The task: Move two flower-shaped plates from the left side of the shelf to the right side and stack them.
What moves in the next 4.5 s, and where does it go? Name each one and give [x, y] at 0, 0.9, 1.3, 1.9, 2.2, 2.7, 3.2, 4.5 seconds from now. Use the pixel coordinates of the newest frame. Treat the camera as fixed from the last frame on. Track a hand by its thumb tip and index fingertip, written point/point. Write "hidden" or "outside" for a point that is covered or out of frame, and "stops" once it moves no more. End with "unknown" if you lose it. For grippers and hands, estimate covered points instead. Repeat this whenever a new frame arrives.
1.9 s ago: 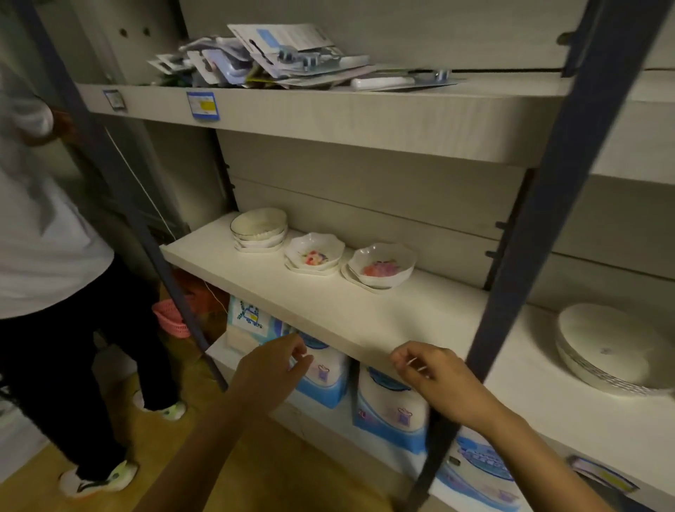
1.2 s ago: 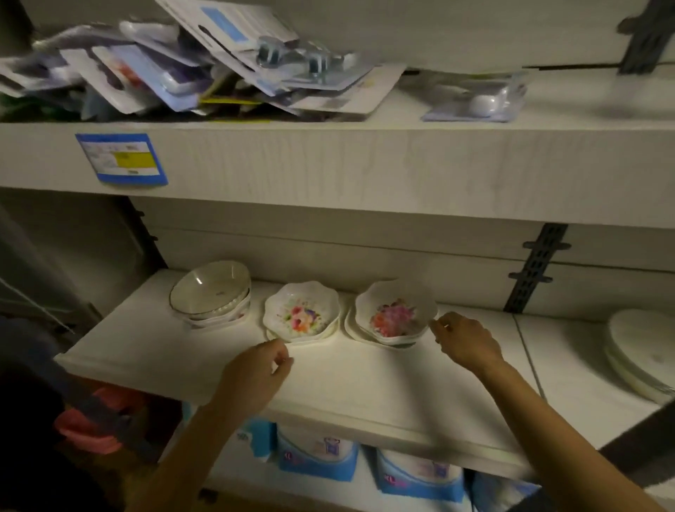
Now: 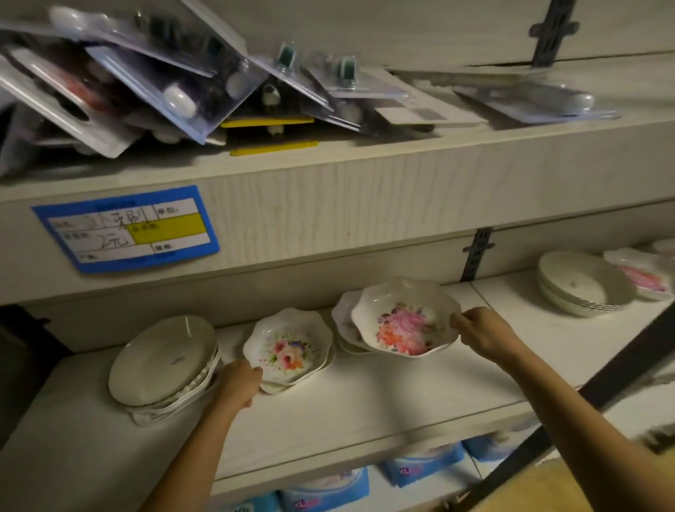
flower-shaped plate with pink peonies: [406, 319] [520, 414] outside outside outside outside outside [633, 290]
flower-shaped plate with multicolored bouquet: [288, 346] [377, 355] [483, 391] [673, 427] outside [651, 303] [632, 283] [602, 270]
left hand: [255, 367]/[248, 376] [332, 364]/[333, 384] [454, 398]/[446, 421] outside outside outside outside [663, 268]/outside
right hand: [450, 312]/[456, 337] [595, 430]/[590, 471] outside outside outside outside outside outside

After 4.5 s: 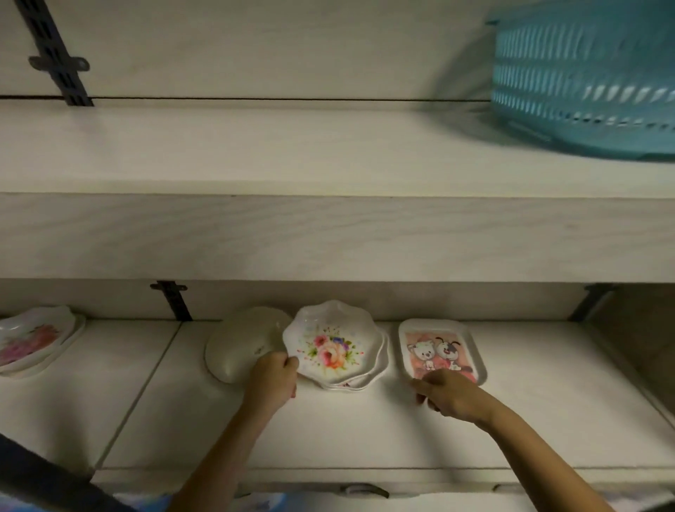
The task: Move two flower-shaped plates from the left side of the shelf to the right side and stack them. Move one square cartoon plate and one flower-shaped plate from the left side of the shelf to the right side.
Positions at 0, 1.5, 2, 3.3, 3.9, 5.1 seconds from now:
flower-shaped plate with pink peonies: [29, 338] [29, 338] [29, 338] [29, 338] outside outside
left hand: [292, 356]/[297, 378] outside outside outside outside outside
right hand: [410, 375]/[418, 404] [157, 477]/[183, 482] outside [44, 350]/[61, 356] outside outside

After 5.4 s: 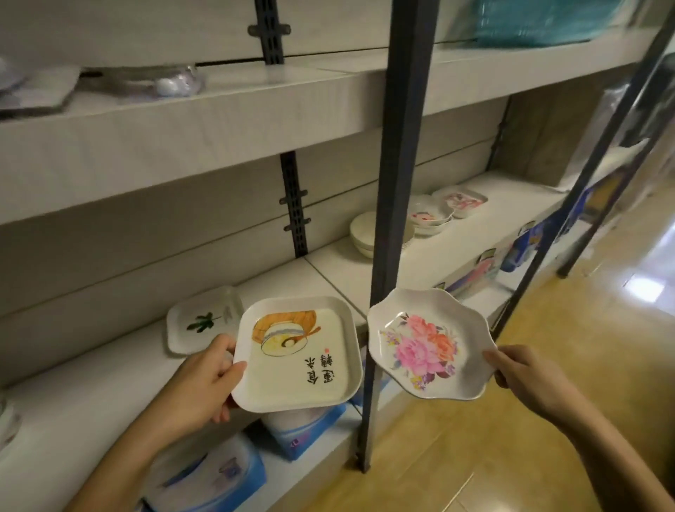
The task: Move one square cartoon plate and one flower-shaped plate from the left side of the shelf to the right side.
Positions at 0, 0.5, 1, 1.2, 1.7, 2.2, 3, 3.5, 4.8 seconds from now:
flower-shaped plate with pink peonies: [431, 344] [567, 302] [557, 246] [537, 232] [506, 208] [447, 197] [419, 207] stops
square plate with cartoon and Chinese characters: [297, 353] [458, 317] [474, 254] [470, 238] [474, 212] [472, 207] [486, 194] [494, 174] [502, 169]
left hand: [248, 358]/[251, 356] [420, 321]/[420, 320] [443, 262]/[440, 260] [441, 250]/[438, 250] [447, 238]/[454, 235] [448, 238]/[447, 240] [458, 223]/[460, 224] [471, 196]/[469, 197] [479, 227]/[477, 232]
right hand: [482, 348]/[500, 383] [609, 304]/[626, 332] [589, 247]/[602, 267] [567, 231]/[576, 250] [531, 199]/[537, 214] [475, 185]/[475, 199] [475, 191]/[483, 202] [531, 176]/[538, 185] [496, 198]/[500, 206]

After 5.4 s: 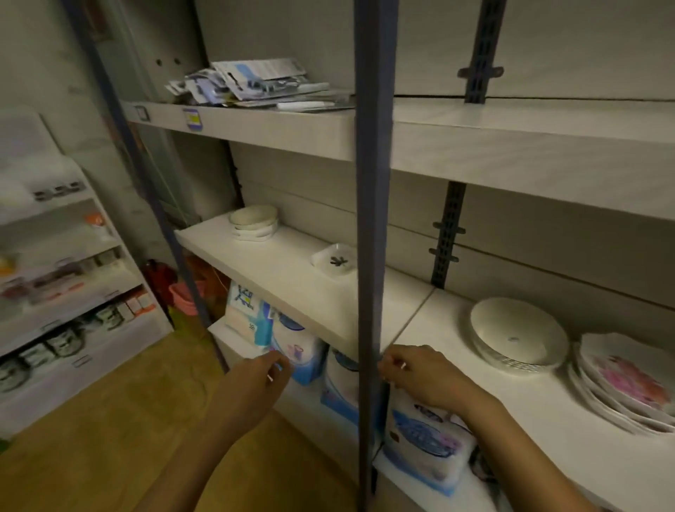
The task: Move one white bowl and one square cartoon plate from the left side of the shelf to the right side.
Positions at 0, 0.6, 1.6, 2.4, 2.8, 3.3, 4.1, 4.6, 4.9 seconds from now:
square plate with green leaf: [335, 260] [335, 260] [336, 261] [285, 239] [282, 244] [284, 241] [278, 248] stops
white round bowl: [253, 216] [253, 216] [253, 216] [251, 216] [250, 216] [245, 211] [243, 210] [240, 206] [249, 204]
left hand: [290, 364]/[294, 366] [227, 282]/[230, 285] [246, 235]/[242, 236] [237, 216]/[229, 225] [232, 215]/[230, 223] [229, 203]/[227, 209] [227, 204]/[224, 211] [225, 197]/[222, 205] [230, 196]/[228, 207]
right hand: [378, 359]/[383, 375] [304, 271]/[309, 282] [342, 269]/[351, 274] [286, 249]/[286, 252] [284, 254]/[284, 259] [287, 252]/[286, 255] [281, 259]/[280, 263] stops

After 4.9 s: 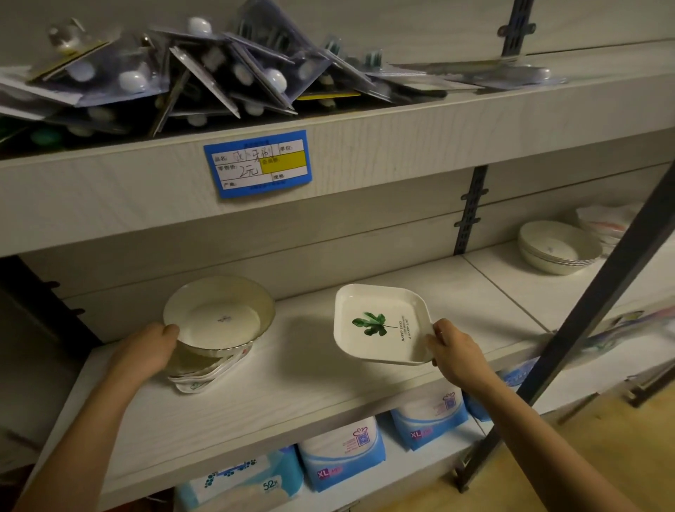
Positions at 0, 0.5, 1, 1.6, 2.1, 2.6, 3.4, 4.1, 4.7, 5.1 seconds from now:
square plate with green leaf: [384, 324] [523, 357] outside outside outside outside outside [648, 219] stops
white round bowl: [218, 314] [373, 313] [614, 367] outside [655, 278] [589, 242] [559, 240] stops
left hand: [168, 327]/[170, 350] [331, 315]/[327, 343] [578, 355]/[579, 390] outside [656, 280]/outside [596, 252]/[620, 267] [579, 231]/[566, 245] [659, 224]/[633, 215] outside outside/[625, 427]
right hand: [427, 332]/[425, 337] [586, 375]/[580, 382] outside outside outside outside outside outside outside outside/[674, 332]

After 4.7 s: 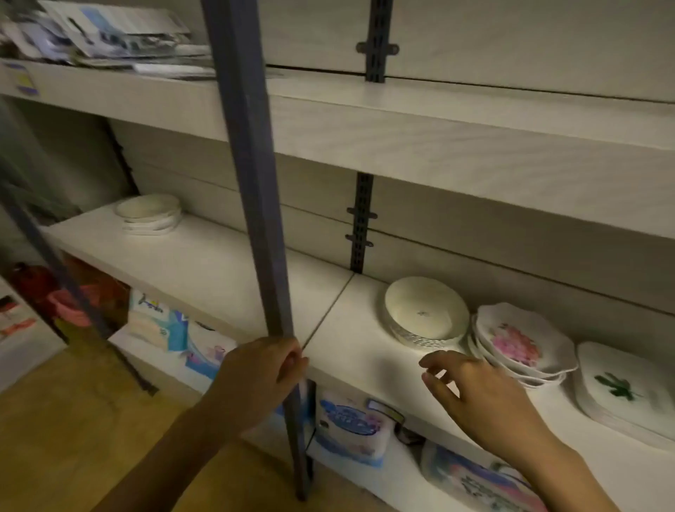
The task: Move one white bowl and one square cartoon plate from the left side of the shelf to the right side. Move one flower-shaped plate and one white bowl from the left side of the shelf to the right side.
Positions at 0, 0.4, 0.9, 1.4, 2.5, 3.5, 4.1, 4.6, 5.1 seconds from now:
white round bowl: [148, 208] [148, 208] [148, 208] [148, 208] [134, 201] [144, 233] [131, 334] outside outside
flower-shaped plate with pink peonies: hidden hidden [142, 225] [142, 225] [139, 210] [141, 203] [174, 280] [251, 366] [355, 380]
left hand: [314, 352]/[308, 350] [103, 347]/[110, 342] [46, 266]/[49, 267] [59, 223]/[54, 227] [120, 203]/[99, 209] [113, 195]/[105, 199] [133, 258]/[125, 269] [198, 334]/[184, 349] [305, 353]/[299, 371]
right hand: [421, 367]/[411, 354] [202, 351]/[211, 339] [131, 268]/[143, 265] [142, 224]/[150, 233] [148, 212]/[131, 220] [142, 250]/[139, 268] [133, 393]/[94, 411] outside outside

